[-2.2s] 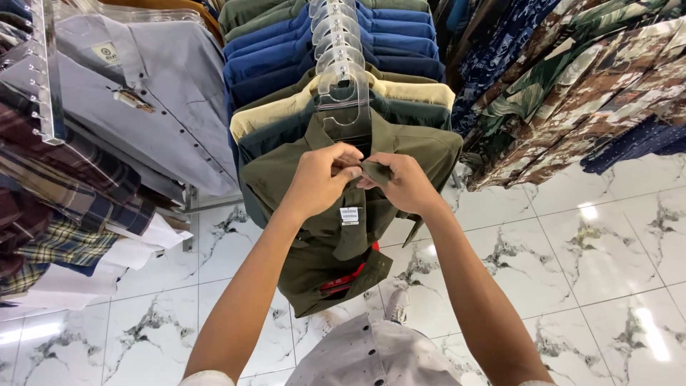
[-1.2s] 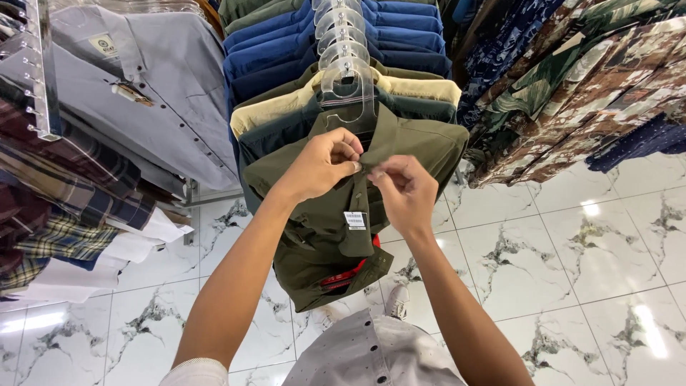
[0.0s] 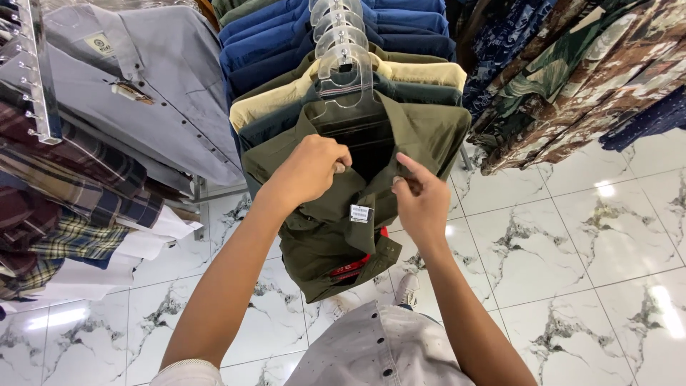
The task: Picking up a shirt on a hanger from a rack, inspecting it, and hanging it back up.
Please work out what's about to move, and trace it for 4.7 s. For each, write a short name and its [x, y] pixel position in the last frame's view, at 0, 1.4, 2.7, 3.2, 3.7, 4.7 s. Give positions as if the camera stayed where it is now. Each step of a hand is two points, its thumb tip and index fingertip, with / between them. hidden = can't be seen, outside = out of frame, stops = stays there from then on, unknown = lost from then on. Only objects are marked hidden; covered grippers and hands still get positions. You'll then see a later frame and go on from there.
olive green shirt on clear hanger: [357, 191] [358, 187] [363, 178] [364, 178] [363, 177] [359, 185]
left hand: [342, 166]/[338, 173] [359, 152]/[361, 147] [365, 142]/[370, 141] [370, 146]/[372, 141] [375, 149]/[373, 141] [355, 147]/[361, 156]
right hand: [400, 185]/[400, 155] [368, 164]/[371, 169] [376, 155]/[379, 149] [371, 155]/[378, 147] [368, 151]/[381, 145] [369, 159]/[381, 166]

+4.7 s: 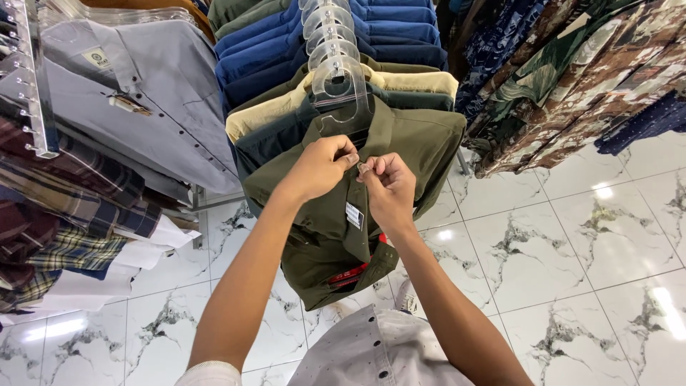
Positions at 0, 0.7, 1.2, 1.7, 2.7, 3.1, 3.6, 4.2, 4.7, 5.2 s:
olive green shirt on clear hanger: [354, 193] [357, 189] [349, 184] [351, 188] [340, 186] [344, 185] [348, 188] [347, 189] [354, 182] [354, 191]
left hand: [350, 156]/[356, 165] [356, 166]/[355, 166] [274, 151]/[271, 151] [237, 183]/[232, 182] [273, 235]/[270, 232] [367, 191]/[353, 190] [368, 208]/[359, 208] [370, 234]/[358, 220] [366, 246]/[351, 257] [341, 233]/[342, 226]
right hand: [364, 167]/[375, 174] [381, 138]/[385, 105] [418, 130]/[414, 114] [450, 151]/[456, 146] [362, 170]/[356, 161] [364, 175]/[359, 171] [359, 189]/[364, 175] [349, 192]/[372, 193] [372, 157]/[369, 156] [362, 197]/[360, 174]

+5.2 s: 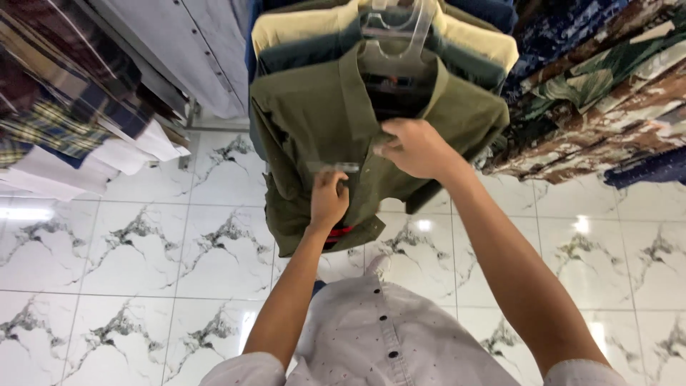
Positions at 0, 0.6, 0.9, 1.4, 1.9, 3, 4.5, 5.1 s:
olive green shirt on clear hanger: [370, 145] [372, 137] [376, 135] [369, 140] [367, 139] [368, 146] [368, 129] [372, 133]
left hand: [341, 186]/[344, 179] [270, 82]/[271, 74] [264, 93]/[267, 87] [235, 104]/[235, 100] [250, 109]/[239, 101] [225, 184]/[225, 187] [317, 74]/[313, 36] [366, 56]/[355, 53]
right hand: [380, 150]/[384, 127] [462, 100]/[474, 88] [488, 115]/[497, 117] [534, 121]/[517, 124] [503, 116]/[505, 119] [489, 214]/[489, 205] [438, 80]/[453, 55] [411, 61]/[420, 45]

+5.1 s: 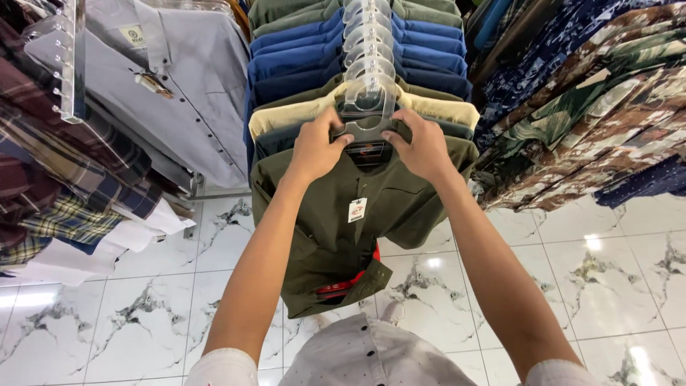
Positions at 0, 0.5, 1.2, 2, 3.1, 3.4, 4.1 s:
left hand: [348, 133]/[338, 133] [350, 135]/[342, 136] [279, 176]/[273, 169] [267, 209]/[259, 206] [269, 236]/[260, 231] [278, 245]/[267, 241] [286, 187]/[256, 176]
right hand: [387, 133]/[392, 120] [388, 143]/[402, 130] [462, 171]/[471, 169] [449, 211]/[454, 213] [455, 236]/[461, 234] [450, 238]/[455, 234] [448, 183]/[474, 163]

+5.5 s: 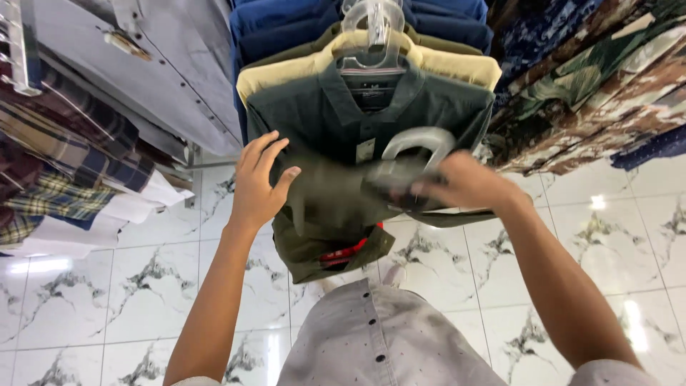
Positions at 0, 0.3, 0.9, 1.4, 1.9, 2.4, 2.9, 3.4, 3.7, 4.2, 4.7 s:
olive green shirt on clear hanger: [359, 198] [352, 217] [331, 241] [346, 211] [360, 192] [351, 216] [342, 194] [350, 210] [370, 207] [372, 173] [364, 163]
left hand: [298, 166]/[288, 141] [279, 177]/[277, 154] [261, 182]/[267, 161] [248, 182]/[213, 157] [194, 195]/[200, 186] [304, 201]/[274, 164] [318, 147]/[319, 154] [323, 168]/[323, 166] [338, 158]/[342, 151] [364, 104]/[366, 89] [280, 141]/[273, 133]
right hand: [412, 199]/[427, 195] [395, 219]/[422, 227] [378, 226]/[418, 234] [397, 185]/[392, 166] [433, 151]/[427, 133] [375, 194]/[401, 201] [447, 184]/[448, 147] [512, 142]/[494, 134] [506, 131]/[474, 125] [478, 119]/[478, 112] [475, 137]/[483, 132]

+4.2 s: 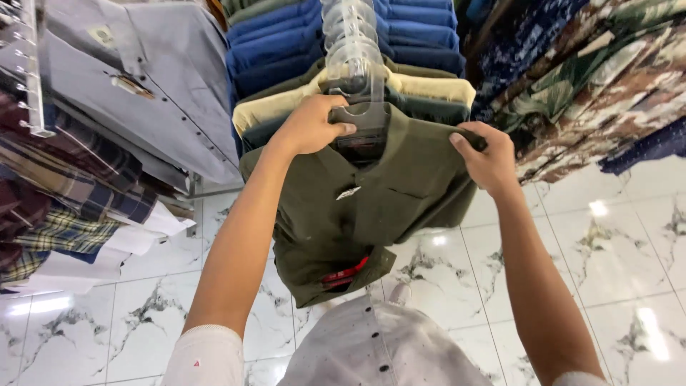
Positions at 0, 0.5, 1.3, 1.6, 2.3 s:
olive green shirt on clear hanger: [362, 188] [354, 180] [354, 184] [350, 188] [340, 181]
left hand: [349, 124]/[350, 111] [273, 164]/[266, 157] [257, 219]/[249, 219] [280, 246]/[273, 239] [269, 136]/[266, 127]
right hand: [457, 132]/[456, 126] [459, 149]/[466, 144] [463, 211]/[462, 207] [428, 236]/[430, 233] [411, 137]/[423, 127]

